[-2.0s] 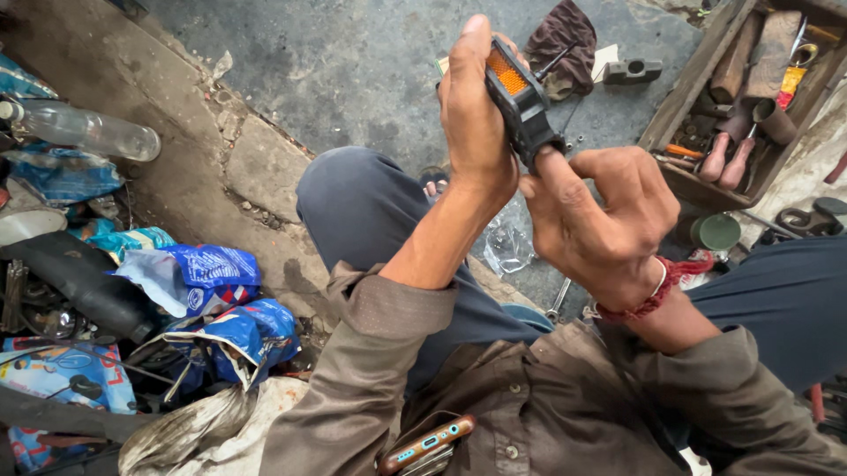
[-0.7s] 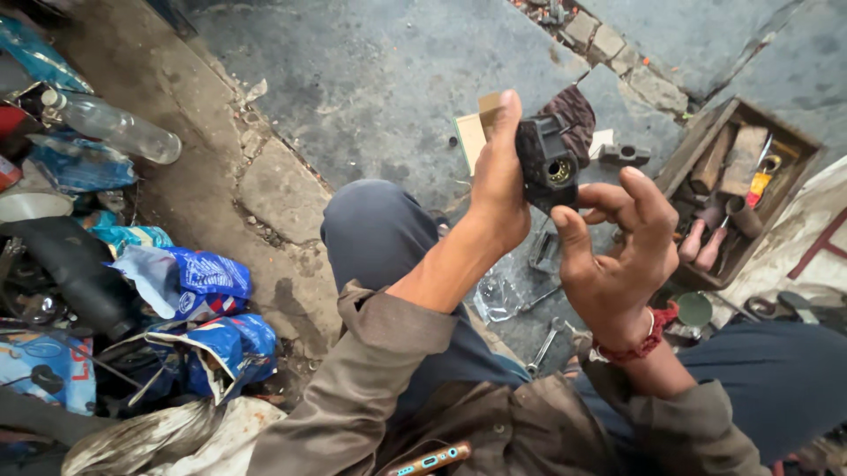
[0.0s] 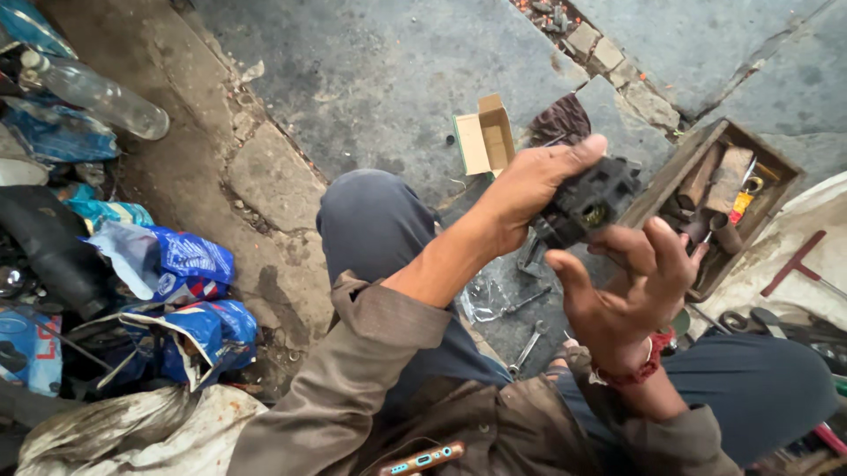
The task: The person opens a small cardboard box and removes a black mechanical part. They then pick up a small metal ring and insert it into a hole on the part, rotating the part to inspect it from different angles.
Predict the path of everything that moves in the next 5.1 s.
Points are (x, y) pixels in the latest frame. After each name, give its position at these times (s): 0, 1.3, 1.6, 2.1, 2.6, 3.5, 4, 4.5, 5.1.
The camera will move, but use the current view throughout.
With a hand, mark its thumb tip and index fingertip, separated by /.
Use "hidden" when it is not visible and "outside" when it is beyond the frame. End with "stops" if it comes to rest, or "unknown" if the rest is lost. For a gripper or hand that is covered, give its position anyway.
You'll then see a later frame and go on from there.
black bicycle pedal with orange reflector: (586, 202) (591, 192) (583, 174) (609, 194) (610, 202) (583, 177) (568, 182) (567, 184) (567, 175)
left hand: (594, 139)/(607, 172) (603, 150)/(615, 167) (587, 131)/(604, 148) (584, 141)/(608, 159) (588, 148)/(611, 169) (591, 127)/(605, 144) (584, 128)/(603, 148) (581, 135)/(594, 154) (576, 125)/(588, 144)
right hand: (550, 258)/(646, 225) (609, 248)/(683, 234) (514, 253)/(517, 245) (460, 268)/(455, 253) (455, 265)/(451, 245) (491, 283)/(495, 283) (499, 291)/(503, 290) (501, 298)/(507, 296) (499, 296)/(501, 291)

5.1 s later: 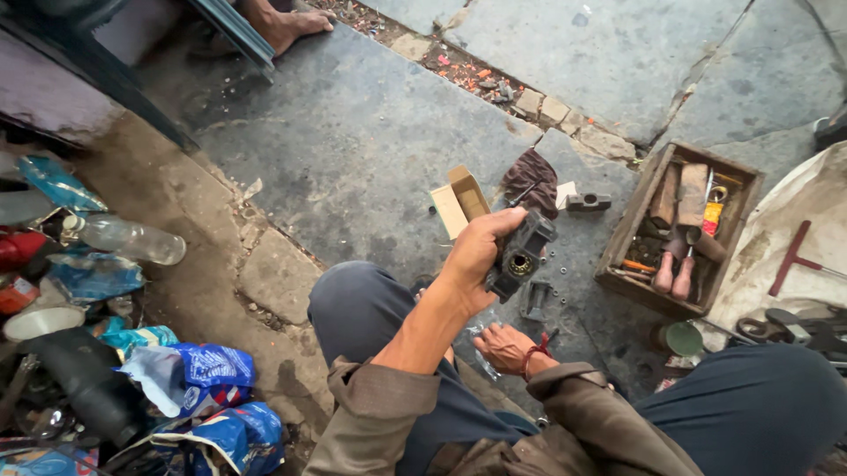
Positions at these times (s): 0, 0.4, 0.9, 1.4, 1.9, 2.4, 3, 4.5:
black bicycle pedal with orange reflector: (521, 254) (512, 244) (492, 234) (485, 241) (481, 240) (484, 241) (465, 238) (444, 216)
left hand: (519, 209)/(533, 224) (497, 181)/(521, 212) (445, 182)/(488, 199) (433, 187)/(483, 203) (429, 184)/(481, 200) (429, 189)/(482, 203) (415, 184)/(464, 196) (388, 163)/(445, 180)
right hand: (488, 352)/(488, 346) (496, 311)/(498, 306) (508, 289)/(517, 280) (500, 301)/(508, 293) (496, 314)/(501, 307) (471, 308)/(490, 290) (556, 257)/(581, 249) (449, 306)/(446, 294)

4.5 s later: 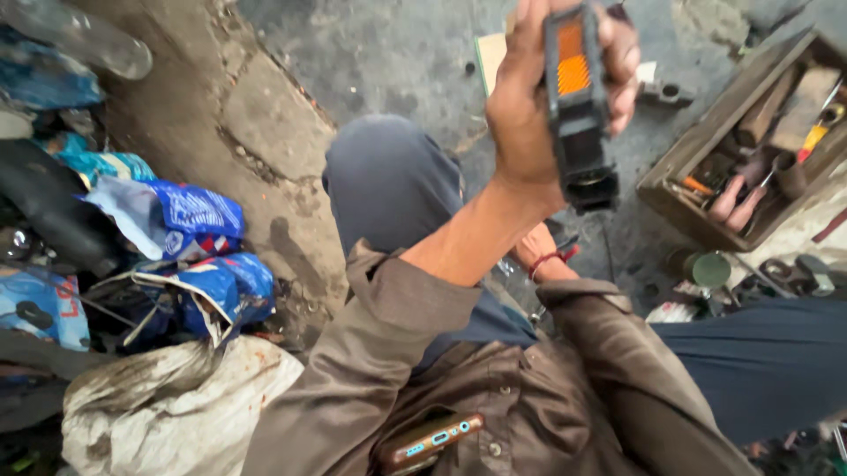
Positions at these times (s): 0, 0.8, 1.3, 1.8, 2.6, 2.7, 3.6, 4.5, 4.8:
black bicycle pedal with orange reflector: (580, 108) (611, 91) (621, 104) (655, 105) (671, 94) (675, 95) (677, 83) (685, 80) (687, 81)
left hand: (519, 10)/(600, 52) (557, 7)/(627, 28) (554, 25)/(623, 44) (550, 28)/(648, 43) (576, 22)/outside (576, 24)/(682, 3) (577, 14)/outside stops
right hand: (500, 229)/(499, 216) (798, 179)/(777, 170) (769, 193)/(765, 177) (841, 174)/(829, 158) (718, 162)/(741, 156) (707, 155)/(729, 150) (730, 173)/(732, 144) (703, 183)/(694, 133) (722, 177)/(752, 146)

